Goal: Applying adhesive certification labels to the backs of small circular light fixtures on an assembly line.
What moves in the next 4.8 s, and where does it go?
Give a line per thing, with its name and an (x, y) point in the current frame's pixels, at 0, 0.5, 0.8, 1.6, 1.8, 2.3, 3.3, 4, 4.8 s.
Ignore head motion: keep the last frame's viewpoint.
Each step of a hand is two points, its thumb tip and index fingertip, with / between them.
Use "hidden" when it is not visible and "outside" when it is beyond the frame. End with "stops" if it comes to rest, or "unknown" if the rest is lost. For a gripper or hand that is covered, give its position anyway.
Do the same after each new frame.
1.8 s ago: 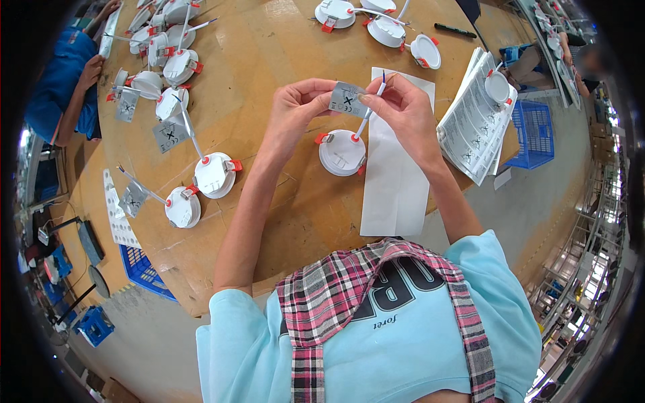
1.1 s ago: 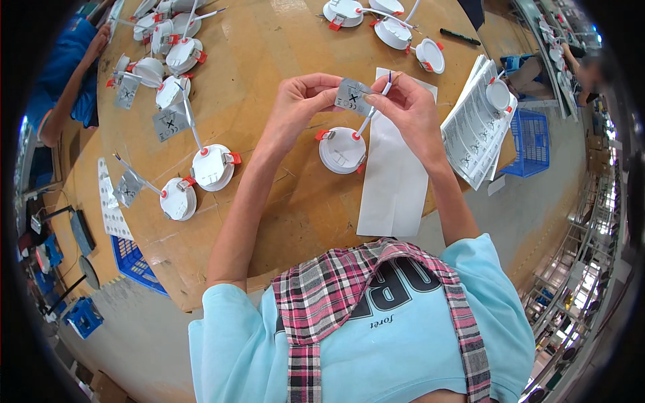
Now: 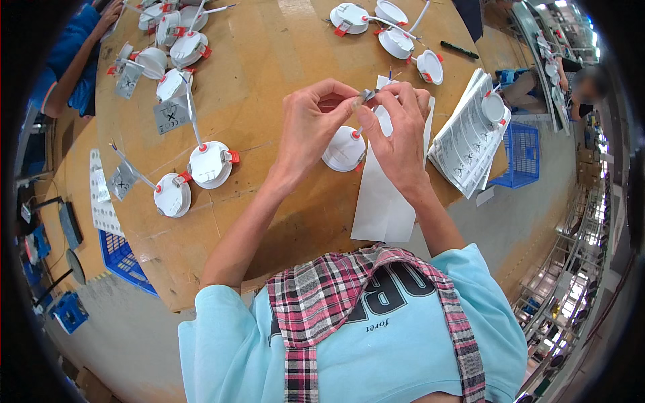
small silver certification label: (367, 97) (364, 103) (365, 118) (351, 93) (347, 90) stops
left hand: (358, 99)/(357, 100) (339, 86)/(339, 87) (339, 85)/(339, 88) (331, 81)/(334, 83) (332, 82)/(335, 83) (331, 82)/(333, 85) (327, 82)/(332, 84) (332, 84)/(335, 87) (333, 86)/(340, 86)
right hand: (359, 110)/(370, 107) (391, 119)/(397, 123) (393, 142)/(399, 143) (369, 100)/(363, 82) (364, 97)/(365, 89) (363, 86)/(366, 81) (361, 85)/(369, 79) (355, 84)/(356, 81) (355, 86)/(356, 86)

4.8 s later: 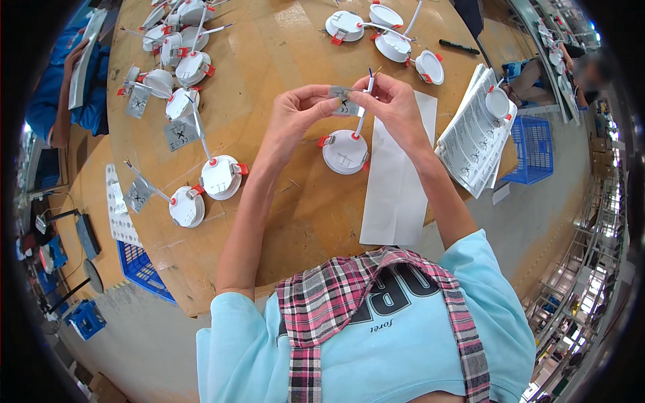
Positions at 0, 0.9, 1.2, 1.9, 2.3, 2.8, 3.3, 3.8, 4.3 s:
round white light fixture with cable and red clips: (345, 151) (345, 151) (345, 151) (348, 151) (348, 144) (350, 168) (346, 196) (341, 197) (269, 179)
small silver certification label: (344, 101) (340, 101) (343, 100) (348, 97) (346, 93) (371, 102) (359, 131) (354, 135) (259, 130)
left hand: (331, 96)/(339, 95) (328, 91)/(331, 91) (325, 90)/(330, 91) (343, 110)/(346, 111) (356, 155)/(341, 121) (349, 181)/(357, 145) (352, 206)/(355, 170) (347, 209)/(349, 178) (289, 187)/(276, 158)
right hand: (352, 95)/(355, 94) (349, 103)/(351, 106) (354, 95)/(356, 100) (356, 94)/(357, 101) (365, 89)/(357, 93) (386, 107)/(376, 89) (371, 140)/(365, 132) (365, 141)/(359, 147) (378, 150)/(366, 149)

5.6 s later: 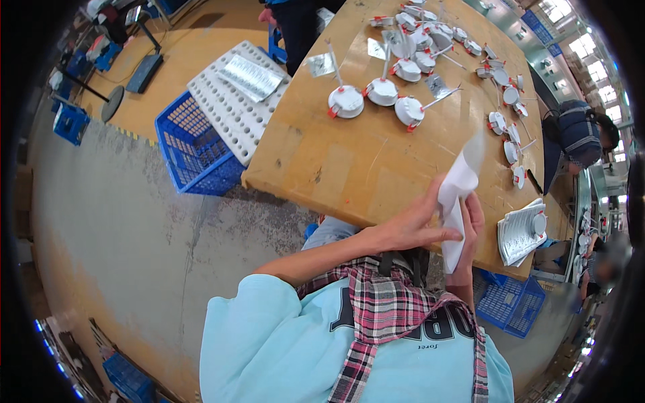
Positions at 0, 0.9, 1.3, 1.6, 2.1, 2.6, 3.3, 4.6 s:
blank white backing sheet: (457, 201) (296, 101) (375, 118) (362, 123) hidden hidden hidden hidden
sheet of silver printed labels: (520, 234) (520, 234) (520, 234) (520, 234) (520, 234) (520, 234) (519, 236) (531, 187)
left hand: (455, 232)/(453, 173) (277, 106)/(273, 96) (360, 126)/(363, 112) (352, 152)/(351, 144) (274, 101)/(278, 99) (308, 95)/(317, 89) (505, 218)/(505, 205) (507, 140)/(508, 135)
right hand: (460, 202)/(457, 190) (286, 174)/(274, 147) (284, 182)/(272, 163) (280, 175)/(267, 160) (266, 170)/(262, 146) (354, 198)/(354, 188) (525, 222)/(542, 221) (531, 226)/(549, 227)

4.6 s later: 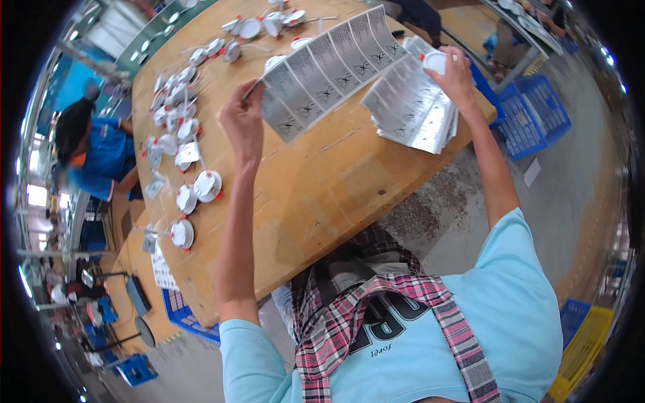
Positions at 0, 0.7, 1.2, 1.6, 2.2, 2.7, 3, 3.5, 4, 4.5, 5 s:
sheet of silver printed labels: (328, 77) (298, 237) (318, 234) (312, 223) (309, 226) (314, 227) (312, 227) (305, 230) (308, 228) stops
left hand: (262, 88)/(261, 82) (270, 280)/(271, 276) (284, 280)/(284, 262) (271, 267)/(267, 255) (269, 268)/(259, 254) (274, 272)/(274, 270) (273, 271)/(273, 269) (266, 268)/(267, 265) (277, 271)/(304, 245) (282, 273)/(295, 249) (300, 278)/(296, 249)
right hand: (425, 69)/(440, 45) (378, 196)/(356, 192) (390, 201)/(373, 199) (378, 194)/(375, 189) (373, 190)/(366, 169) (375, 191)/(369, 186) (375, 189)/(367, 182) (368, 192)/(361, 180) (368, 190)/(359, 176) stops

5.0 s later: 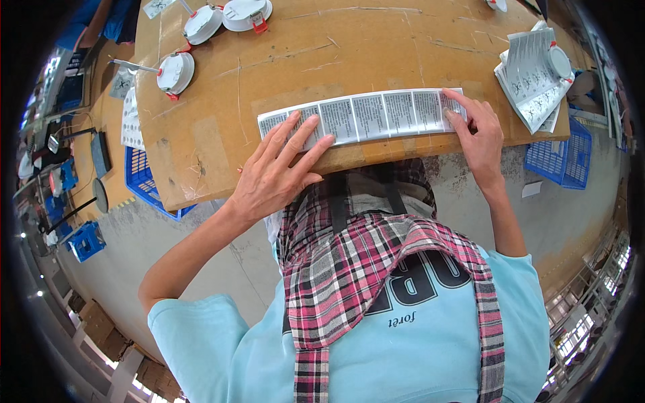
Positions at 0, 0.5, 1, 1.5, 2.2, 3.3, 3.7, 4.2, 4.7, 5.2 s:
sheet of silver printed labels: (363, 117) (361, 113) (366, 110) (361, 108) (324, 104) (334, 106) (354, 109) (249, 133) (347, 133) (342, 141)
left hand: (318, 179)/(330, 140) (320, 178)/(334, 139) (319, 175)/(335, 138) (310, 170)/(325, 135) (287, 175)/(287, 133) (313, 138)/(317, 113) (313, 131)/(312, 122) (197, 159)/(199, 157) (309, 136)/(306, 139) (306, 143)/(307, 143)
right hand: (449, 115)/(446, 94) (448, 113)/(446, 91) (386, 151)/(358, 134) (491, 141)/(473, 119) (373, 162)/(357, 132) (383, 147)/(375, 122) (368, 118)/(368, 108) (503, 117)/(502, 109) (398, 92)/(370, 78) (425, 70)/(401, 53)

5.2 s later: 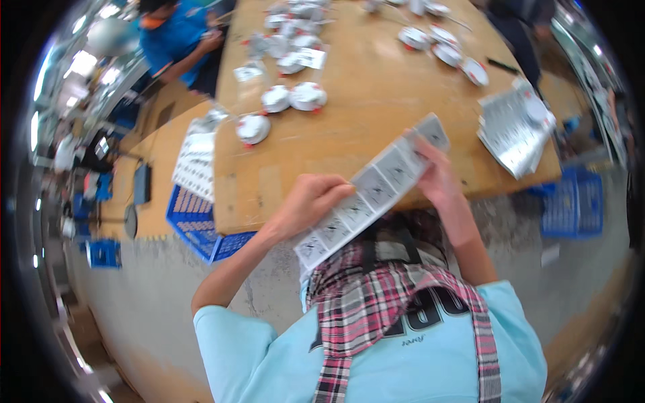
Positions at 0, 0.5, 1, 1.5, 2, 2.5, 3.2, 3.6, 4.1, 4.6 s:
round white light fixture with cable and red clips: (307, 97) (307, 97) (307, 97) (307, 97) (307, 97) (307, 97) (307, 97) (301, 82) stops
sheet of silver printed labels: (371, 193) (383, 204) (425, 126) (382, 167) (401, 158) (407, 159) (410, 149) (412, 153) (415, 149) (421, 156)
left hand: (347, 187)/(347, 191) (383, 190)/(372, 189) (311, 147)/(315, 137) (345, 126)/(353, 114) (376, 108)/(378, 107) (386, 106)/(389, 108) (363, 100)/(365, 95) (345, 90)/(345, 83) (378, 97)/(381, 105) (389, 100)/(388, 109)
right hand: (427, 144)/(413, 134) (408, 192)/(411, 185) (457, 144)/(458, 141) (419, 131)/(408, 122) (420, 116)/(419, 118) (403, 95)/(405, 87) (404, 100)/(405, 96) (406, 98)/(407, 94) (404, 93)/(406, 88) (398, 104)/(395, 104)

